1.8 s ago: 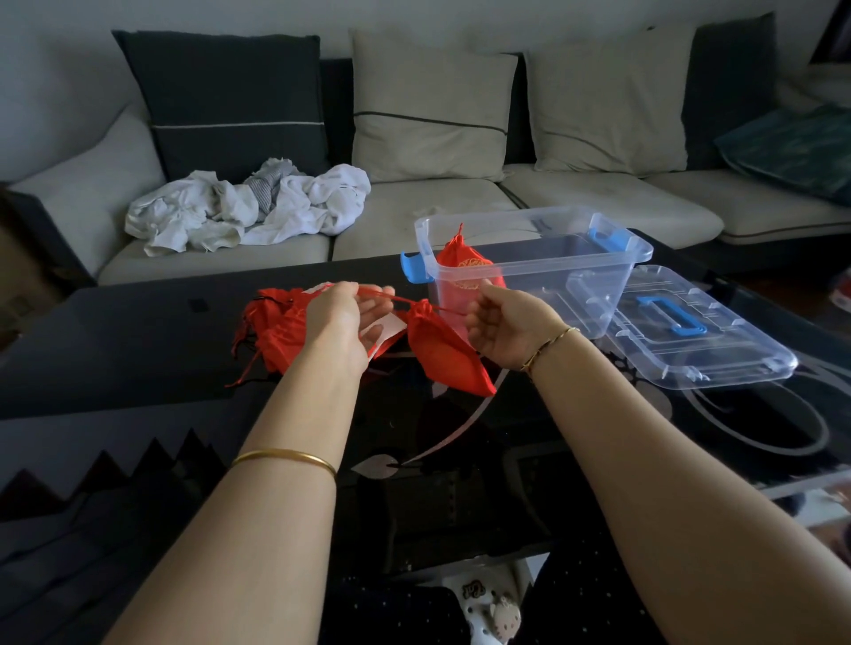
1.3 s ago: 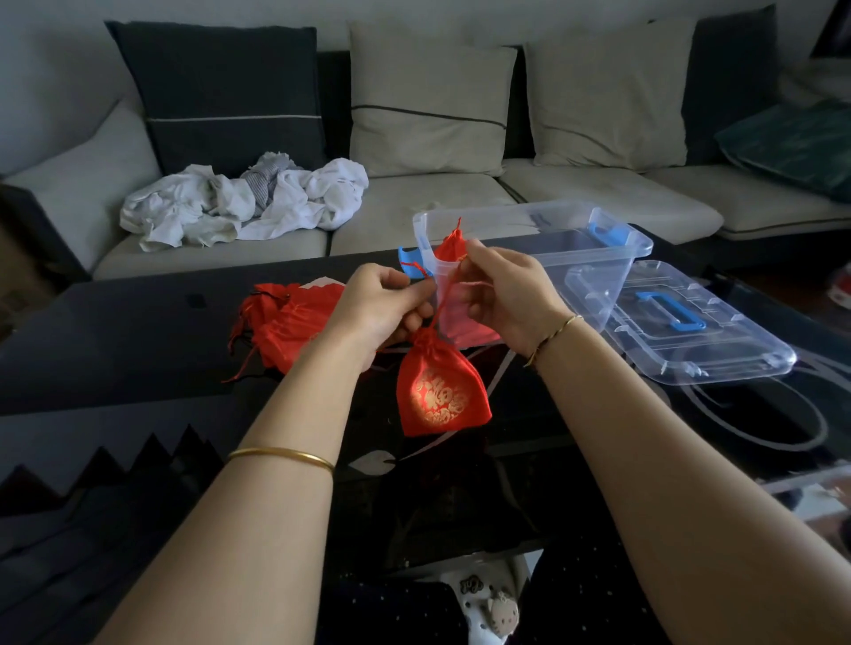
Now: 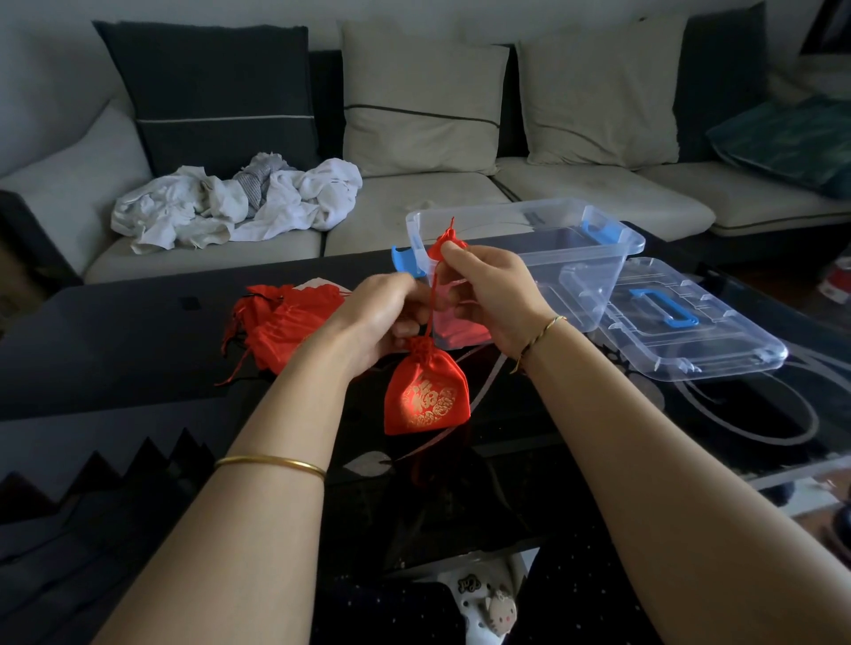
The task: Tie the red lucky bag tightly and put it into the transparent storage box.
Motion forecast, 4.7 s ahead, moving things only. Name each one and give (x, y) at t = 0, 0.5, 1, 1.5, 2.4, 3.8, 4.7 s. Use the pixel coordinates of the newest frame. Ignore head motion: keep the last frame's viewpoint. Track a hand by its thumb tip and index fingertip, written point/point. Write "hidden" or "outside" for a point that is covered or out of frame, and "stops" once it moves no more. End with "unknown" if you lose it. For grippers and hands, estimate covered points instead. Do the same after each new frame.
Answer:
red drawstring lucky bag with gold emblem: (427, 392) (438, 390) (435, 379) (438, 360) (457, 353) (473, 332) (457, 248)
left hand: (422, 297)/(442, 305) (432, 294)/(437, 303) (412, 287)/(419, 296) (390, 287)/(393, 276) (431, 287)/(447, 276) (410, 260)/(420, 272) (335, 274)/(349, 268)
right hand: (442, 243)/(437, 273) (451, 279)/(435, 273) (419, 305)/(422, 300) (431, 291)/(439, 314) (446, 291)/(447, 293) (473, 306)/(477, 266) (448, 233)/(468, 227)

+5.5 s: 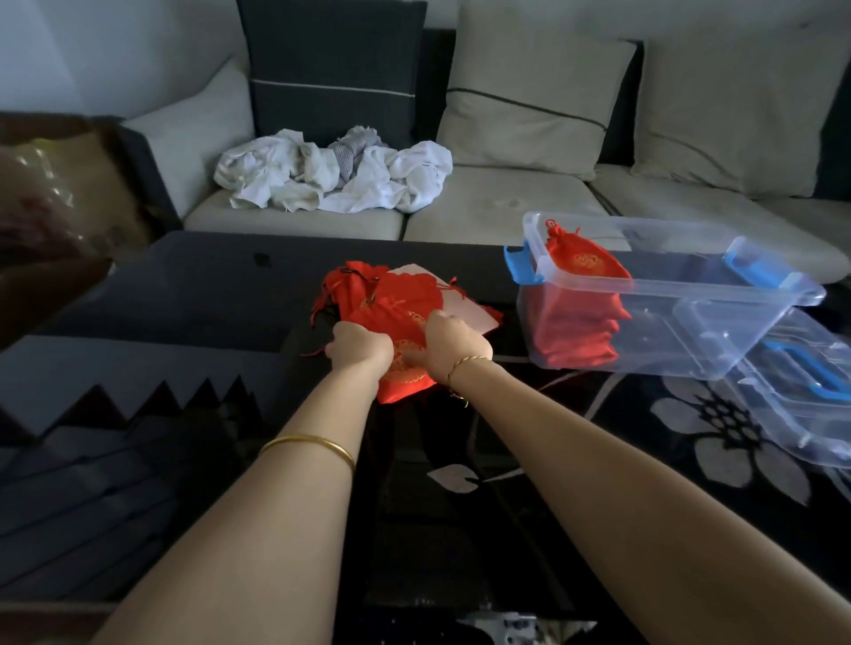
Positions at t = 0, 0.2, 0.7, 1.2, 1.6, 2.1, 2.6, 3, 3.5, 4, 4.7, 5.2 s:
red drawstring lucky bag with gold emblem: (402, 348) (419, 372) (530, 372) (534, 385) (526, 381) (535, 381) (570, 347) (564, 424) (579, 424) (586, 422) (568, 425) (571, 408)
left hand: (375, 342)/(360, 331) (384, 346)/(365, 335) (504, 309)/(505, 302) (519, 323)/(522, 318) (476, 334)/(483, 325) (451, 300)/(456, 317) (449, 248)/(455, 257) (578, 301)/(589, 295) (574, 280)/(593, 293) (572, 280)/(596, 286) (559, 284)/(587, 263) (536, 290)/(549, 288)
right hand: (407, 351)/(429, 340) (428, 377)/(441, 377) (539, 382)/(552, 371) (564, 360)/(569, 372) (604, 336)/(594, 352) (622, 314)/(617, 343) (670, 304)/(669, 313) (613, 235)/(585, 266) (585, 262)/(559, 299) (603, 263)/(604, 289) (557, 306)/(542, 312) (586, 284)/(572, 320)

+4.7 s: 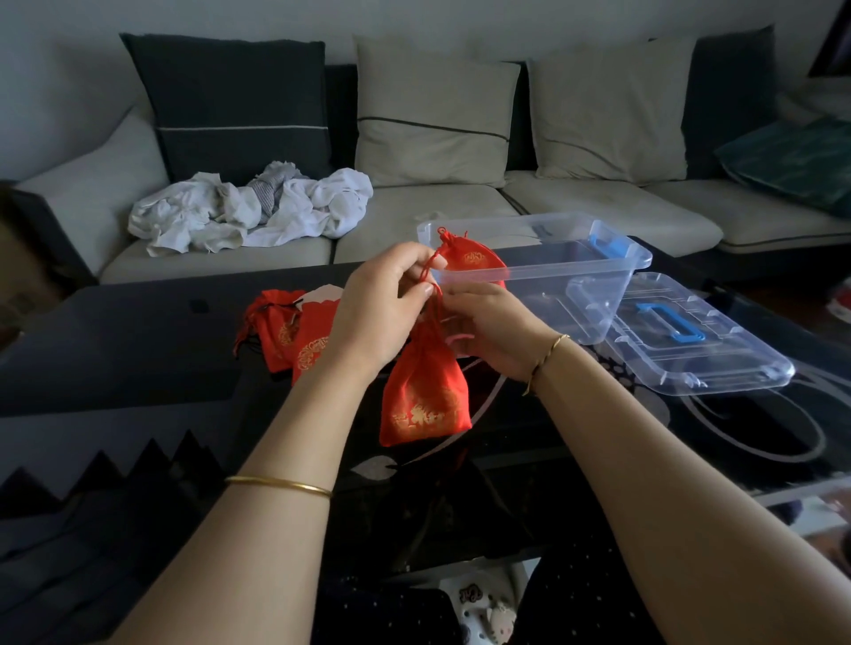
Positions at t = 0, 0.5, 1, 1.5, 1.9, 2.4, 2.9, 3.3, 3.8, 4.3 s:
red drawstring lucky bag with gold emblem: (425, 392) (433, 379) (431, 370) (431, 384) (436, 388) (436, 386) (435, 380) (443, 379) (448, 378) (439, 366)
left hand: (426, 281)/(444, 260) (414, 290)/(425, 286) (377, 274)/(385, 295) (415, 282)/(422, 302) (446, 306)/(444, 313) (430, 295)/(435, 306) (427, 294)/(434, 303) (403, 283)/(402, 271) (445, 308)/(441, 299) (423, 298)/(421, 307)
right hand: (433, 301)/(420, 307) (455, 278)/(447, 310) (470, 273)/(472, 293) (478, 272)/(467, 296) (449, 250)/(437, 292) (443, 319)/(445, 308) (428, 323)/(430, 310) (440, 307)/(443, 322) (448, 302)/(443, 318) (475, 309)/(471, 316)

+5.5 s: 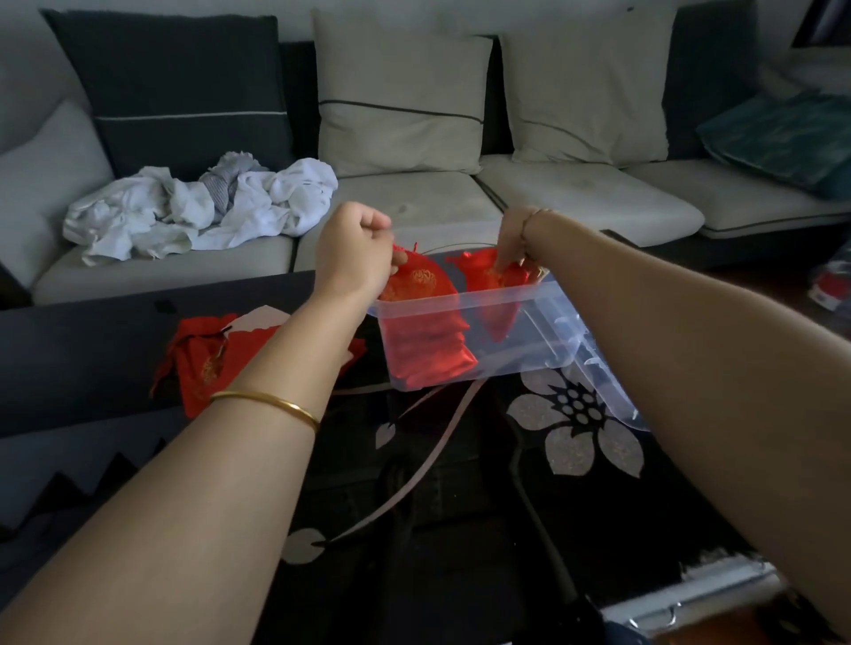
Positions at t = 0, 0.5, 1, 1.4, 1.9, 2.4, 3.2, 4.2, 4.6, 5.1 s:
red drawstring lucky bag with gold emblem: (497, 286) (521, 342) stops
red drawstring lucky bag with gold emblem: (247, 355) (247, 355) (277, 374) (306, 406) (353, 381) (360, 399) (380, 397) (381, 426) (381, 421) (361, 420)
left hand: (376, 231)/(383, 221) (282, 273)/(291, 260) (240, 408)/(233, 405) (270, 384)/(271, 407) (323, 365)/(315, 359) (337, 366)/(339, 368) (267, 338)/(278, 387) (381, 354)/(386, 357) (376, 344)/(385, 351) (355, 352)/(364, 344)
right hand: (500, 264)/(503, 266) (461, 234)/(451, 245) (294, 416)/(289, 412) (290, 430)/(317, 445) (424, 368)/(411, 338) (416, 371)/(410, 375) (441, 338)/(434, 375) (373, 290)/(364, 340) (381, 312)/(367, 353) (371, 363)/(371, 389)

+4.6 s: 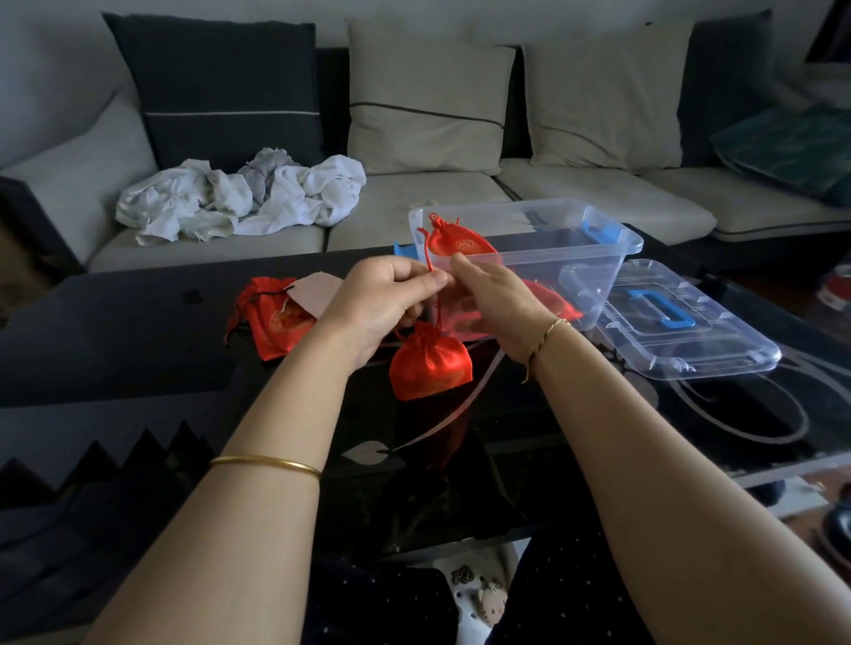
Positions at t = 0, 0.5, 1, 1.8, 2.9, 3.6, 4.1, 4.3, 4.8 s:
red drawstring lucky bag with gold emblem: (431, 363) (414, 362) (432, 393) (432, 342) (462, 361) (451, 350) (453, 349) (469, 360) (468, 352)
left hand: (446, 278)/(454, 282) (425, 287)/(436, 278) (428, 278)/(451, 253) (407, 255)/(421, 275) (462, 301)/(459, 309) (428, 290)/(432, 289) (402, 276)/(399, 259) (438, 283)/(446, 276) (425, 286)/(424, 290)
right hand: (447, 255)/(432, 292) (438, 297)/(436, 319) (435, 302)/(416, 300) (472, 250)/(469, 284) (469, 228)/(461, 264) (434, 308)/(439, 296) (445, 291)/(443, 298) (448, 290)/(451, 301) (453, 294)/(457, 298)

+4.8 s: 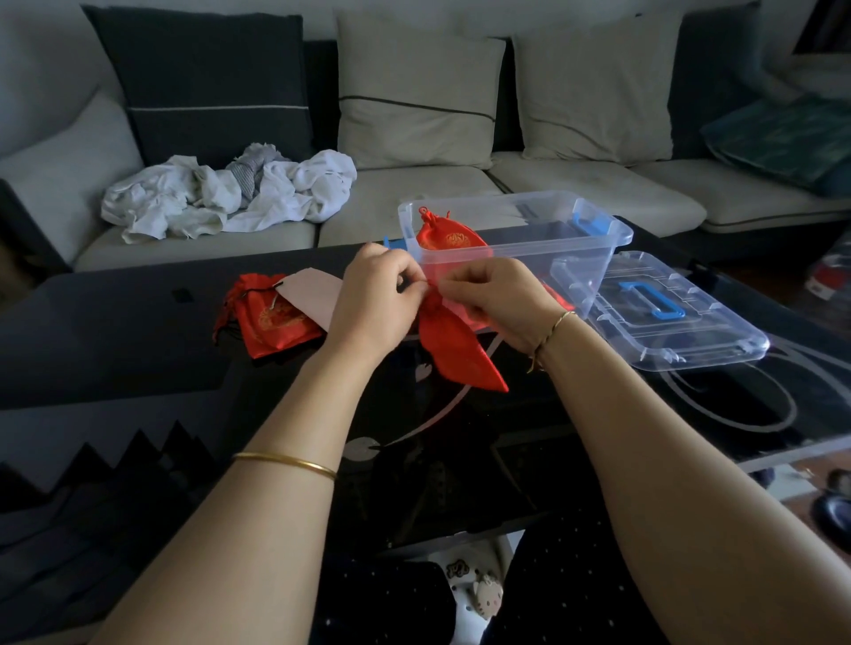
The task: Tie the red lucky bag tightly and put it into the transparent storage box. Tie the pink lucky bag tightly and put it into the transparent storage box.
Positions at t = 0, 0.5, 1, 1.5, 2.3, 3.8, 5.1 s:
red drawstring lucky bag with gold emblem: (459, 346) (471, 340) (466, 322) (531, 201) (520, 287) stops
pink drawstring lucky bag: (312, 295) (312, 295) (312, 295) (312, 295) (312, 295) (354, 361) (384, 339)
left hand: (414, 280)/(413, 284) (405, 268)/(406, 276) (405, 246)/(411, 258) (433, 186)/(436, 179) (356, 232)/(360, 222) (341, 332)/(330, 342) (333, 254)/(342, 254)
right hand: (442, 288)/(445, 292) (472, 276)/(464, 288) (490, 285)/(487, 285) (546, 150)/(540, 149) (497, 189)/(489, 197) (375, 413)/(368, 408) (419, 272)/(412, 304)

